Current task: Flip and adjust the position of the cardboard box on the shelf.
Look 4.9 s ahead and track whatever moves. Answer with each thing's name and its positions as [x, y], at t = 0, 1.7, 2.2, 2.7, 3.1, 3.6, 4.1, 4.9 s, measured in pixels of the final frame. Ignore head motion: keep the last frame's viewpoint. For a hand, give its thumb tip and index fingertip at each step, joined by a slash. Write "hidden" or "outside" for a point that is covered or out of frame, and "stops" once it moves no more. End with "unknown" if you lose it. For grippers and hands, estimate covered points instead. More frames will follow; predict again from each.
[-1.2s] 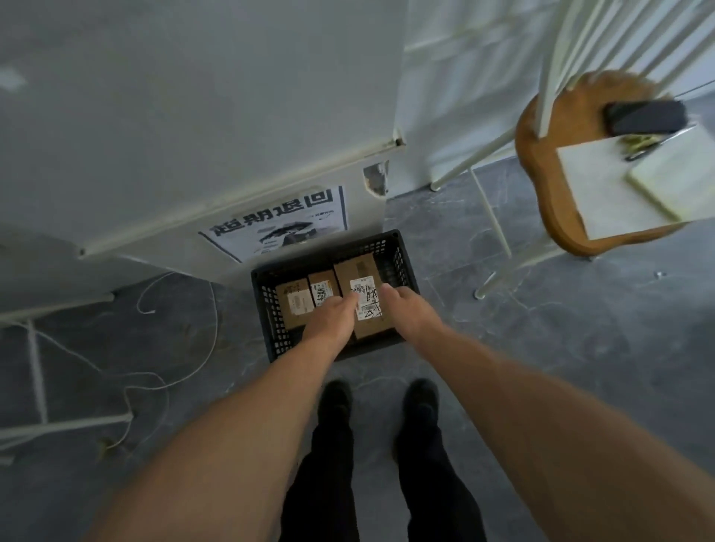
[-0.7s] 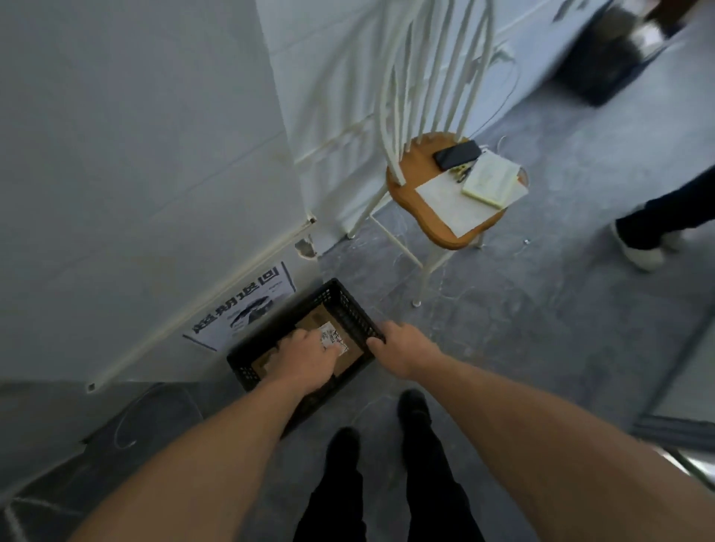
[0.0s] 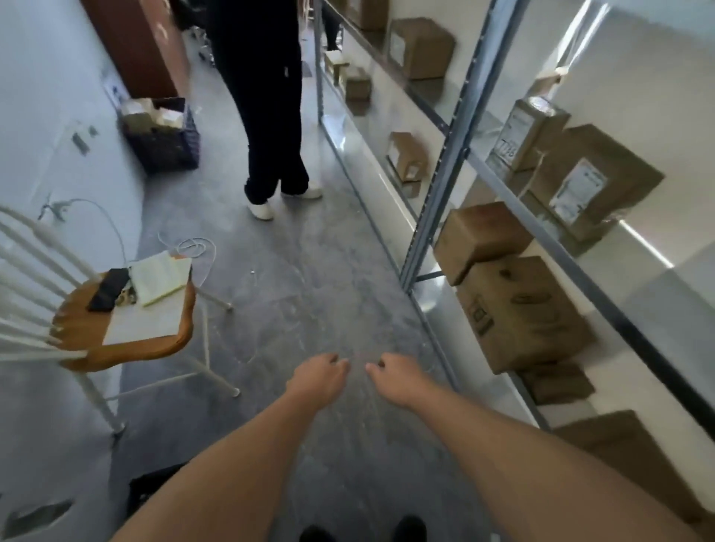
left hand: [344, 359]/[339, 372] outside outside outside outside outside outside outside
right hand: [367, 363]/[380, 373] outside outside outside outside outside outside outside

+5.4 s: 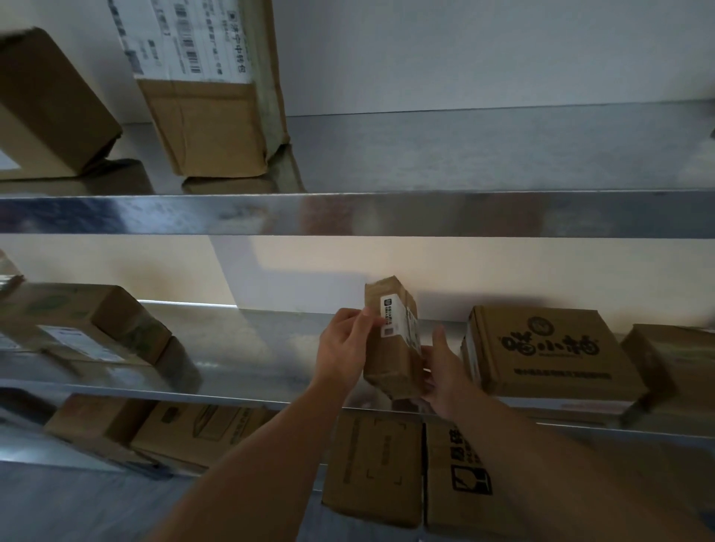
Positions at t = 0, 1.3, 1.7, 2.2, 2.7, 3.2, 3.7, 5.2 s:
left hand: [370, 307]/[384, 324] [353, 315]/[368, 322] [345, 314]/[363, 321] [338, 318]/[351, 323] [337, 343]/[342, 344] [386, 417]/[398, 424] [469, 382]/[465, 381] [493, 321]/[501, 343]
right hand: [437, 327]/[404, 352] [440, 320]/[411, 335] [435, 321]/[413, 340] [432, 322]/[413, 332] [440, 343]/[421, 353] [483, 429]/[457, 443] [613, 420]/[591, 420] [664, 333]/[614, 350]

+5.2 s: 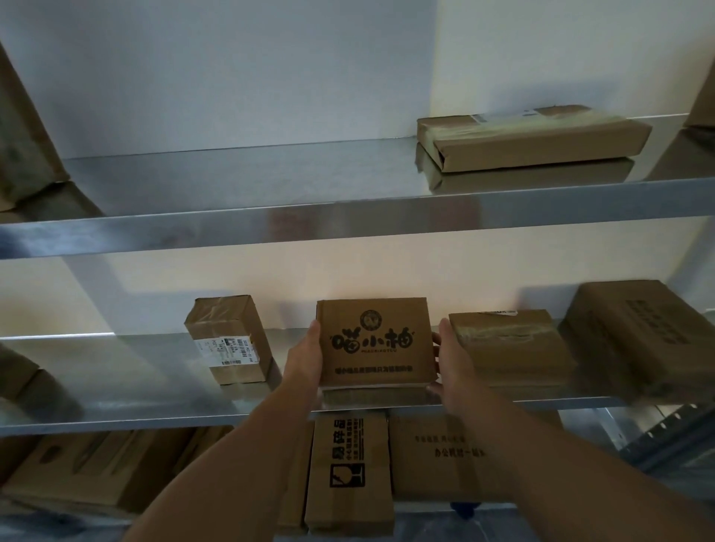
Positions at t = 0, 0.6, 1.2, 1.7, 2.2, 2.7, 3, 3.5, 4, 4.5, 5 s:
cardboard box with logo and white-orange tape: [375, 342] [371, 348] [371, 344] [371, 350] [373, 351] [371, 349] [368, 349] [368, 347] [374, 345] [368, 345] [360, 346]
left hand: [311, 321]/[329, 340] [299, 325]/[311, 339] [297, 326]/[319, 340] [297, 324]/[320, 337] [297, 323]/[321, 336] [291, 329]/[318, 340] [285, 332]/[315, 342] [285, 330]/[315, 343] [281, 322]/[316, 336] [283, 321]/[310, 323] [284, 327]/[311, 333]
right hand: [443, 318]/[424, 337] [450, 328]/[421, 343] [446, 329]/[424, 338] [448, 327]/[425, 340] [457, 329]/[435, 345] [455, 329]/[428, 346] [453, 329]/[423, 349] [452, 327]/[417, 343] [448, 330]/[420, 341] [448, 320]/[419, 338] [444, 327]/[416, 343]

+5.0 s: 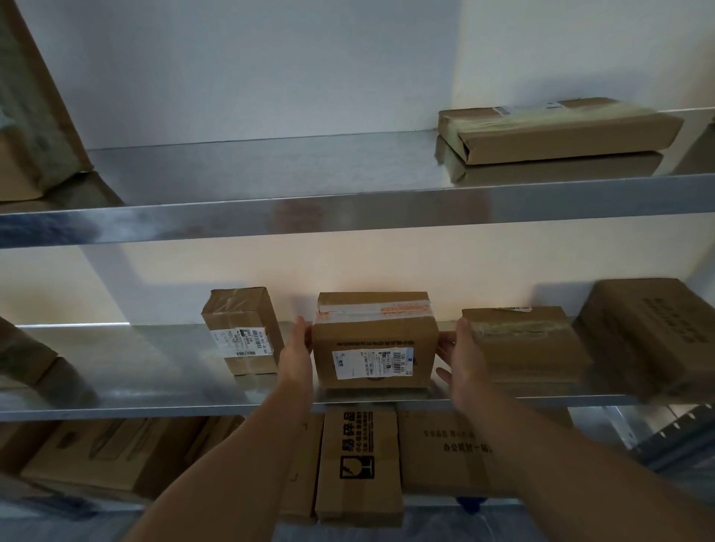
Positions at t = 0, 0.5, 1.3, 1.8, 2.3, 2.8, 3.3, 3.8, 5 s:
left hand: [300, 319]/[326, 326] [304, 325]/[321, 332] [295, 339]/[303, 343] [299, 388]/[306, 387] [357, 464]/[347, 427] [470, 426]/[450, 390] [508, 335]/[478, 324] [491, 327]/[463, 325] [474, 305]/[475, 323]
right hand: [459, 322]/[430, 338] [449, 323]/[426, 342] [447, 337]/[428, 342] [446, 382]/[431, 383] [428, 482]/[431, 452] [522, 437]/[520, 412] [586, 345]/[578, 333] [568, 332]/[558, 333] [589, 313]/[571, 323]

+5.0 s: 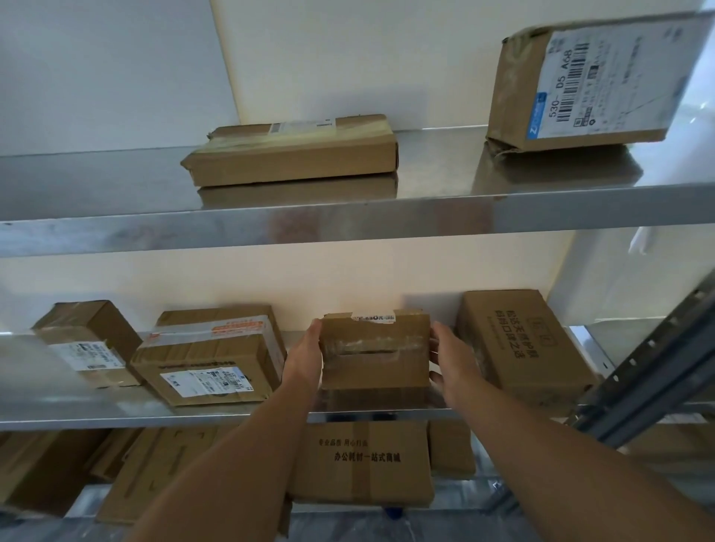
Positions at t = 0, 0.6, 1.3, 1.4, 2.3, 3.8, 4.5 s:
small cardboard box with clear tape: [375, 350] [376, 341] [376, 346] [377, 345] [378, 342] [361, 366] [361, 363]
left hand: [314, 318]/[323, 336] [308, 322]/[325, 335] [303, 324]/[323, 335] [302, 324]/[323, 336] [302, 325]/[330, 338] [314, 338]/[311, 359] [329, 369]/[329, 360]
right hand: [429, 326]/[413, 336] [441, 327]/[422, 335] [447, 321]/[424, 334] [447, 321]/[424, 332] [452, 323]/[423, 338] [416, 341]/[395, 361] [438, 376]/[431, 378]

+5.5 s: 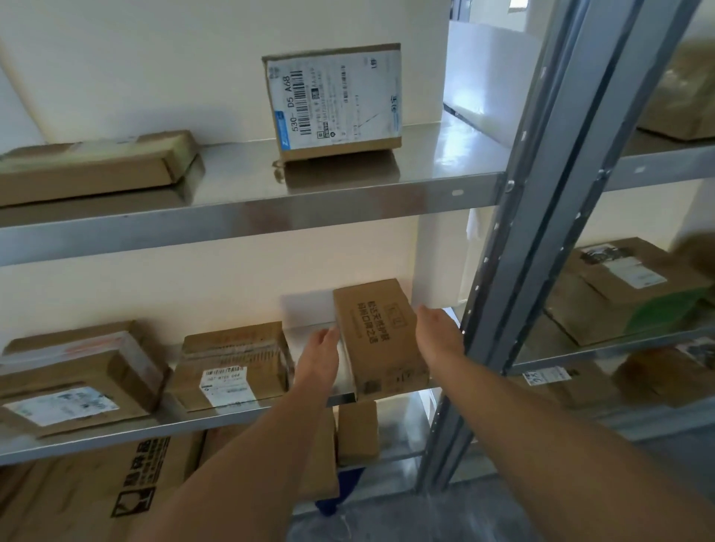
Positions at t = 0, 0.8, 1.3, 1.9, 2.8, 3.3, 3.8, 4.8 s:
oblong cardboard box with printed Chinese text: [380, 338] [371, 345] [364, 340] [357, 337] [354, 328] [356, 336] stops
left hand: [333, 326]/[335, 329] [330, 320]/[350, 340] [310, 322]/[332, 336] [299, 326]/[321, 340] [296, 320]/[321, 335] [295, 315]/[321, 333] [297, 319]/[321, 332] [290, 318]/[322, 329]
right hand: [429, 310]/[414, 327] [413, 314]/[395, 335] [418, 306]/[394, 329] [412, 308]/[390, 325] stops

